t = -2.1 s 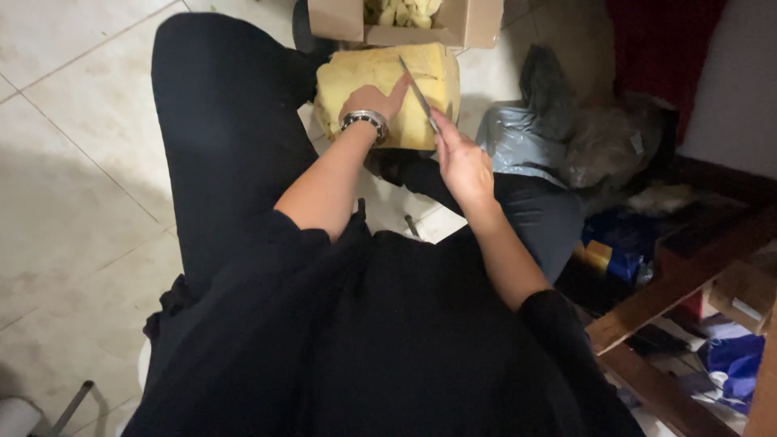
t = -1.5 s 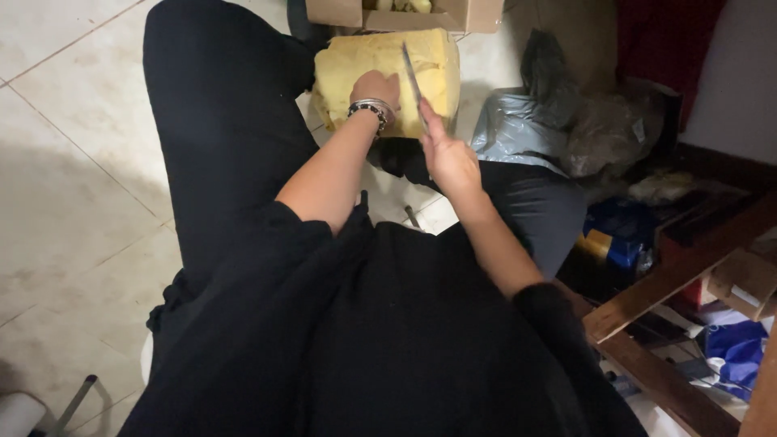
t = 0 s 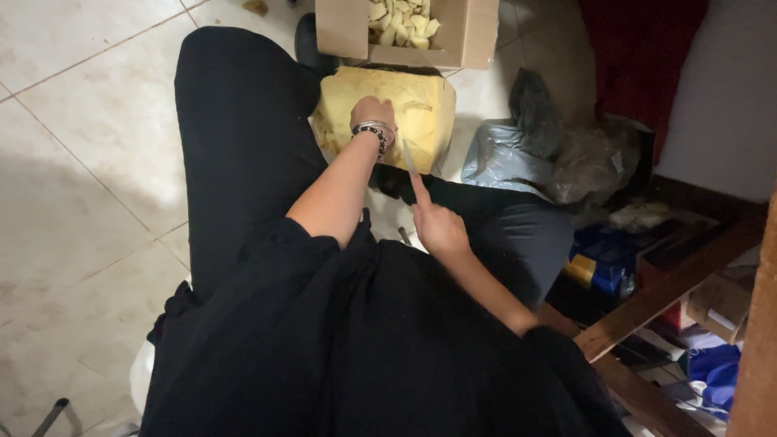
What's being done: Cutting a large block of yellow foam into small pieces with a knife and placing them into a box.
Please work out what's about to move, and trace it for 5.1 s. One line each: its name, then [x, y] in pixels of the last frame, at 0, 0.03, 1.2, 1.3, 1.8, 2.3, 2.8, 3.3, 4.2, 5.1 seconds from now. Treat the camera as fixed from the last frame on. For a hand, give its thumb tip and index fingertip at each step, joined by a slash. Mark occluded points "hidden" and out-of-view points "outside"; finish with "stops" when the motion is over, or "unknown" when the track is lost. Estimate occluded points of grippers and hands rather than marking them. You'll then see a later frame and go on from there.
large yellow foam block: [386, 115] [385, 116] [391, 98] [390, 100] [387, 101] [384, 106] [390, 112] [408, 103] [389, 103] [406, 97]
metal knife: [412, 168] [411, 168] [442, 118] [437, 121] [408, 92] [401, 111] [410, 169] [414, 174] [394, 95] [409, 169]
left hand: [393, 103]/[385, 114] [394, 104]/[386, 115] [411, 98]/[385, 105] [398, 98]/[384, 108] [391, 101]/[386, 109] [391, 94]/[384, 103] [391, 94]/[381, 103] [437, 108]/[389, 105] [378, 104]/[373, 112] [433, 104]/[385, 106]
right hand: [416, 207]/[413, 175] [417, 211]/[413, 179] [449, 163]/[447, 134] [446, 163]/[443, 134] [421, 132]/[411, 105] [412, 161]/[406, 127] [418, 214]/[415, 182] [422, 214]/[416, 180] [402, 128]/[395, 97] [418, 209]/[412, 176]

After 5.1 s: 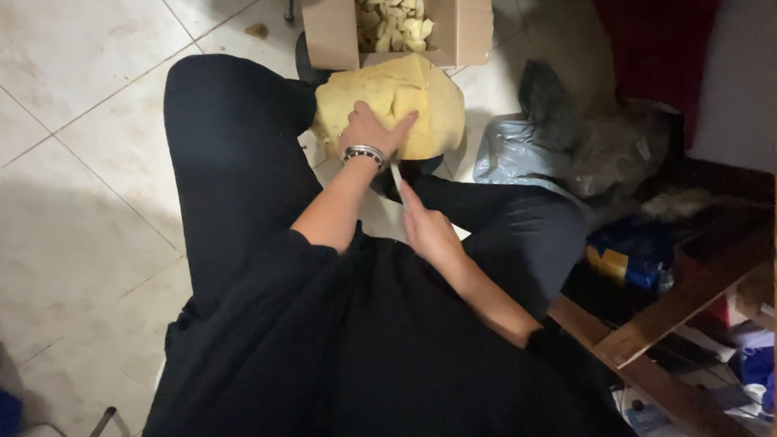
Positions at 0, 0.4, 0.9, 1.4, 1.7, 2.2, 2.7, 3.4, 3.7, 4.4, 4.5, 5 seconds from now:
large yellow foam block: [388, 109] [388, 108] [379, 109] [387, 123] [387, 110] [388, 113] [387, 100] [392, 111] [403, 112] [411, 100] [422, 96] [470, 107]
metal knife: [397, 180] [403, 180] [375, 90] [381, 168] [394, 125] [380, 144] [394, 100] [391, 173] [393, 184] [444, 138] [463, 146] [519, 198]
left hand: [413, 113]/[371, 120] [385, 109]/[362, 114] [362, 97]/[353, 112] [355, 97]/[350, 111] [359, 95]/[352, 112] [352, 89]/[349, 109] [364, 99]/[356, 103] [374, 88]/[366, 104] [393, 112]/[350, 105] [391, 110]/[373, 114] [402, 106]/[380, 109] [455, 116]/[422, 87]
right hand: [408, 218]/[401, 186] [420, 220]/[413, 188] [379, 118]/[375, 91] [398, 212]/[391, 175] [412, 176]/[404, 144] [390, 183]/[382, 149] [408, 149]/[399, 115] [401, 210]/[396, 180] [395, 198]/[392, 174] [458, 188]/[451, 161] [476, 191]/[470, 159] [520, 259]/[525, 216]

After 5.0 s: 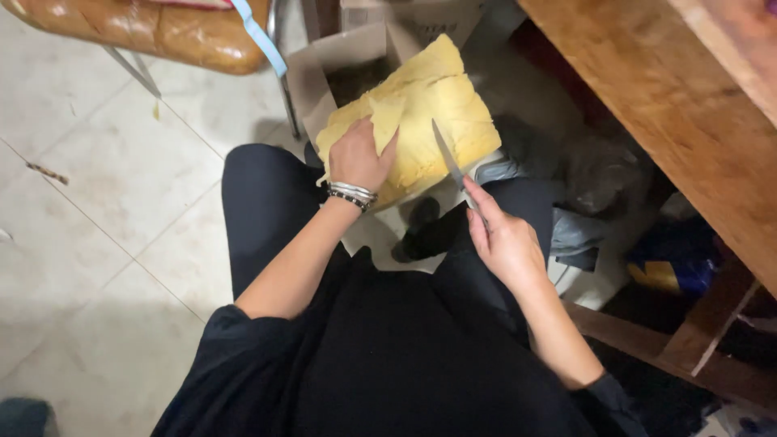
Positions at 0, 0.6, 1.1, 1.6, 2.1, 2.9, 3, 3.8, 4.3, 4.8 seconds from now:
large yellow foam block: [410, 127] [416, 155] [415, 163] [413, 169] [418, 185] [416, 181] [418, 186] [414, 190] [412, 196] [412, 210]
metal knife: [454, 170] [461, 208] [461, 205] [389, 150] [420, 245] [401, 210] [412, 241] [391, 215] [399, 188] [423, 289]
left hand: [400, 134]/[374, 125] [412, 175]/[379, 155] [397, 198]/[364, 210] [397, 207]/[370, 217] [394, 213]/[373, 222] [374, 226]/[362, 231] [377, 229]/[364, 230] [364, 239]/[356, 241] [351, 251]/[344, 255] [335, 264]/[327, 278]
right hand: [473, 218]/[465, 183] [481, 259]/[472, 223] [487, 254]/[476, 221] [417, 199]/[407, 167] [434, 287]/[422, 249] [422, 253]/[407, 220] [434, 288]/[419, 254] [417, 271]/[402, 236] [430, 245]/[413, 207] [459, 338]/[442, 303]

